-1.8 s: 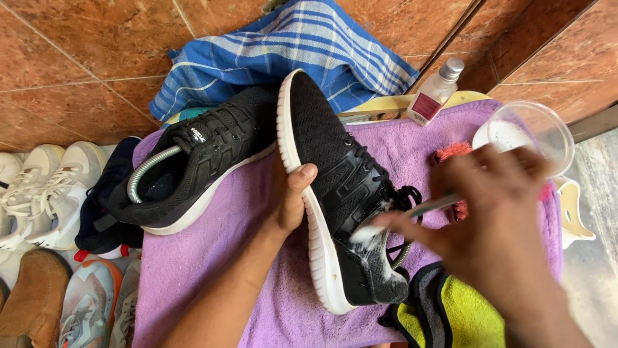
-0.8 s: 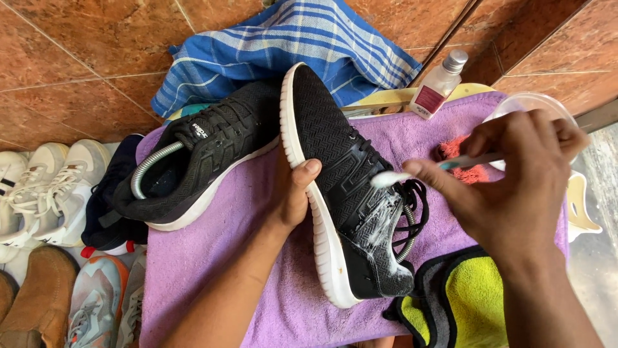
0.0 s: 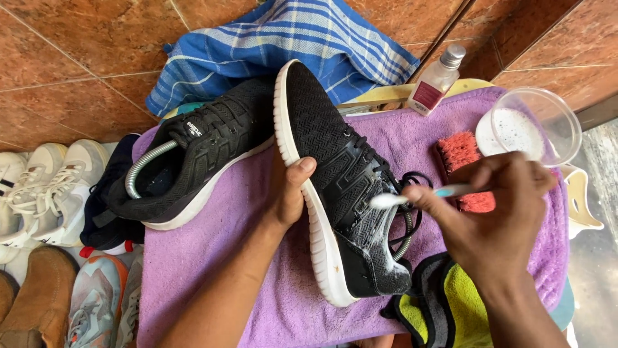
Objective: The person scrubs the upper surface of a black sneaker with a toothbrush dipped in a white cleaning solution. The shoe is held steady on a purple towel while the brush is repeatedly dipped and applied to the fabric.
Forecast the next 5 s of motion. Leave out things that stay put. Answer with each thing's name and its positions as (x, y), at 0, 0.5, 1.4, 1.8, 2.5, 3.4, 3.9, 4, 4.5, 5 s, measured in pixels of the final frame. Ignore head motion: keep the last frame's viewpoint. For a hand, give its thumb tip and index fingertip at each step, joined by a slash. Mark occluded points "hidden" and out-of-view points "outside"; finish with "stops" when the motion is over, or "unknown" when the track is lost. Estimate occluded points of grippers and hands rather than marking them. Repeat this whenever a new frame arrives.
white and teal toothbrush: (444, 191) (428, 222) (437, 255) (437, 223) (436, 227) (445, 203) (432, 222) (442, 209) (454, 241) (457, 245)
left hand: (309, 163)/(296, 153) (311, 163)/(300, 156) (311, 161)/(304, 158) (309, 163)/(307, 130) (311, 163)/(308, 135) (311, 162)/(306, 153) (312, 162)/(313, 126) (311, 164)/(310, 119) (312, 164)/(311, 121) (313, 161)/(306, 123)
right hand: (409, 193)/(473, 184) (393, 241)/(442, 222) (402, 286)/(454, 262) (400, 251)/(458, 236) (396, 247)/(457, 238) (411, 213)/(469, 208) (398, 239)/(449, 229) (410, 217)/(465, 217) (418, 262)/(492, 251) (431, 269)/(488, 250)

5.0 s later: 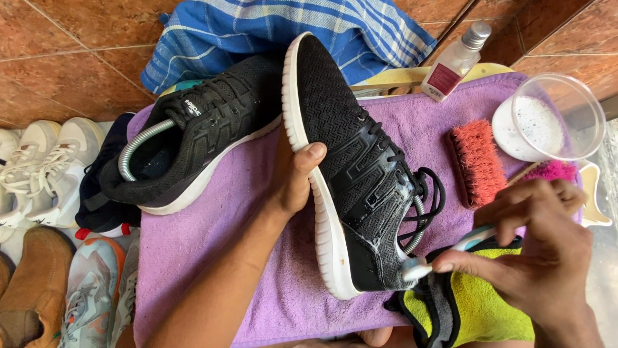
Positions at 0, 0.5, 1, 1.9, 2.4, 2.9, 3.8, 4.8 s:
white and teal toothbrush: (468, 241) (450, 232) (461, 193) (425, 212) (438, 183) (433, 185) (444, 166) (410, 194)
left hand: (318, 148)/(311, 107) (320, 151)/(313, 101) (320, 148)/(311, 96) (322, 151)/(302, 94) (324, 151)/(314, 96) (325, 152)/(320, 101) (324, 152)/(306, 93) (332, 153)/(302, 81)
right hand: (440, 265)/(501, 248) (413, 257)/(479, 238) (426, 202)/(496, 201) (392, 231)/(437, 218) (407, 206)/(455, 184) (396, 208)/(447, 187) (403, 180)/(465, 165) (364, 222)/(425, 202)

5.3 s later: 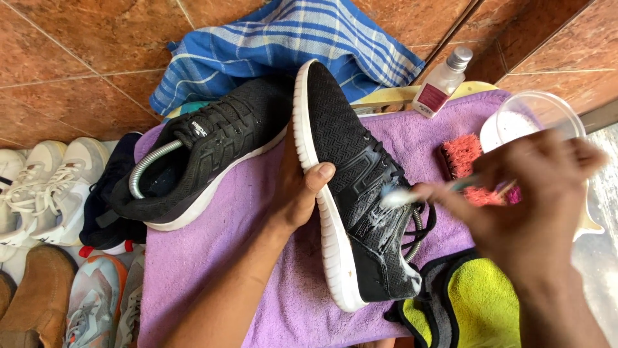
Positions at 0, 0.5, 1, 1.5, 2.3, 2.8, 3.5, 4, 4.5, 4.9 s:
white and teal toothbrush: (458, 185) (459, 198) (586, 146) (564, 150) (565, 175) (450, 203) (443, 180) (438, 180) (446, 191) (441, 207)
right hand: (412, 203)/(467, 196) (414, 217)/(463, 216) (599, 153)/(597, 150) (551, 153)/(547, 143) (560, 192)/(568, 188) (454, 214)/(451, 200) (407, 195)/(437, 181) (405, 197)/(432, 174) (428, 202)/(455, 182) (422, 220)/(441, 205)

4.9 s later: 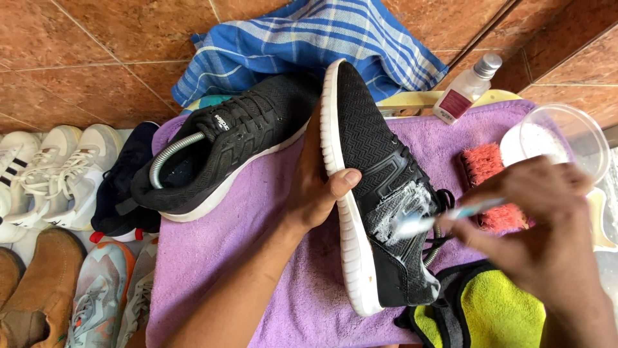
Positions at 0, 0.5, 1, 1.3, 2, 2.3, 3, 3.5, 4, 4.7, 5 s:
white and teal toothbrush: (463, 213) (489, 194) (486, 176) (475, 175) (480, 157) (469, 202) (476, 217) (459, 234) (461, 201) (434, 194) (430, 193)
right hand: (442, 225)/(463, 211) (461, 210)/(482, 197) (451, 191)/(474, 181) (444, 188)/(468, 176) (436, 174)/(461, 163) (446, 215)/(462, 203) (454, 233)/(475, 219) (442, 249)/(458, 229) (435, 217)/(462, 202) (402, 196)/(433, 183) (402, 196)/(436, 179)

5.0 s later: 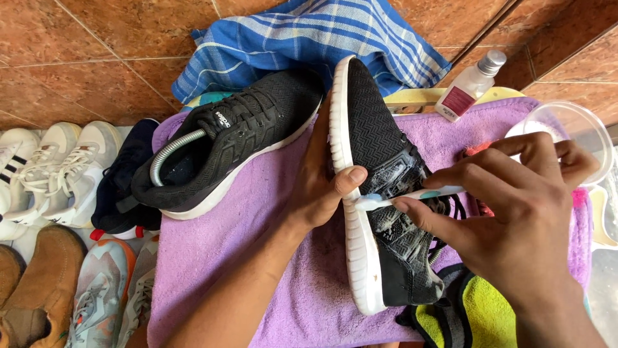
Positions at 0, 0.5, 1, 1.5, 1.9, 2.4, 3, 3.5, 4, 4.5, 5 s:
white and teal toothbrush: (433, 193) (442, 183) (471, 166) (447, 178) (445, 175) (468, 165) (464, 164) (490, 166) (487, 170) (471, 204) (452, 214)
right hand: (405, 196)/(438, 179) (403, 187)/(438, 179) (436, 167)/(474, 159) (408, 185)/(441, 175) (403, 189)/(440, 172) (435, 175)/(467, 166) (424, 172)/(452, 162) (457, 174)/(482, 159) (453, 177)/(479, 166) (450, 212)/(473, 199) (420, 231)/(454, 212)

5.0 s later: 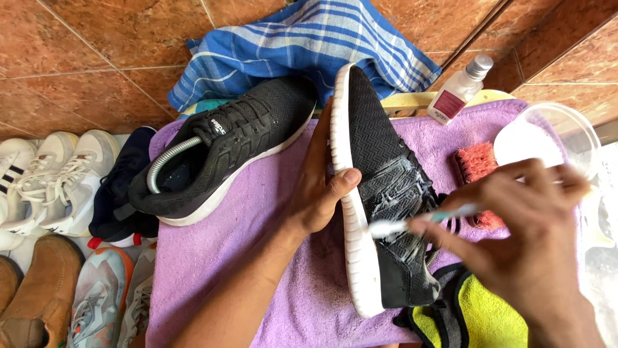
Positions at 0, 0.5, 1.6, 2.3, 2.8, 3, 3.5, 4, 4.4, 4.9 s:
black sneaker with white sole: (380, 191) (378, 192) (379, 192) (365, 193) (358, 194) (360, 194) (363, 199) (365, 198) stops
white and teal toothbrush: (443, 216) (452, 235) (461, 248) (597, 168) (575, 158) (576, 164) (580, 181) (439, 182) (417, 184) (448, 165)
left hand: (353, 173)/(330, 106) (351, 173)/(330, 105) (351, 172)/(331, 105) (337, 173)/(314, 98) (304, 161)/(315, 137) (305, 159)/(316, 147) (311, 168)/(323, 131) (325, 173)/(306, 95) (328, 171)/(307, 97) (330, 171)/(308, 97)
right hand: (413, 232)/(445, 214) (432, 249)/(449, 232) (445, 252)/(464, 238) (592, 169)/(587, 174) (578, 152)/(582, 159) unknown

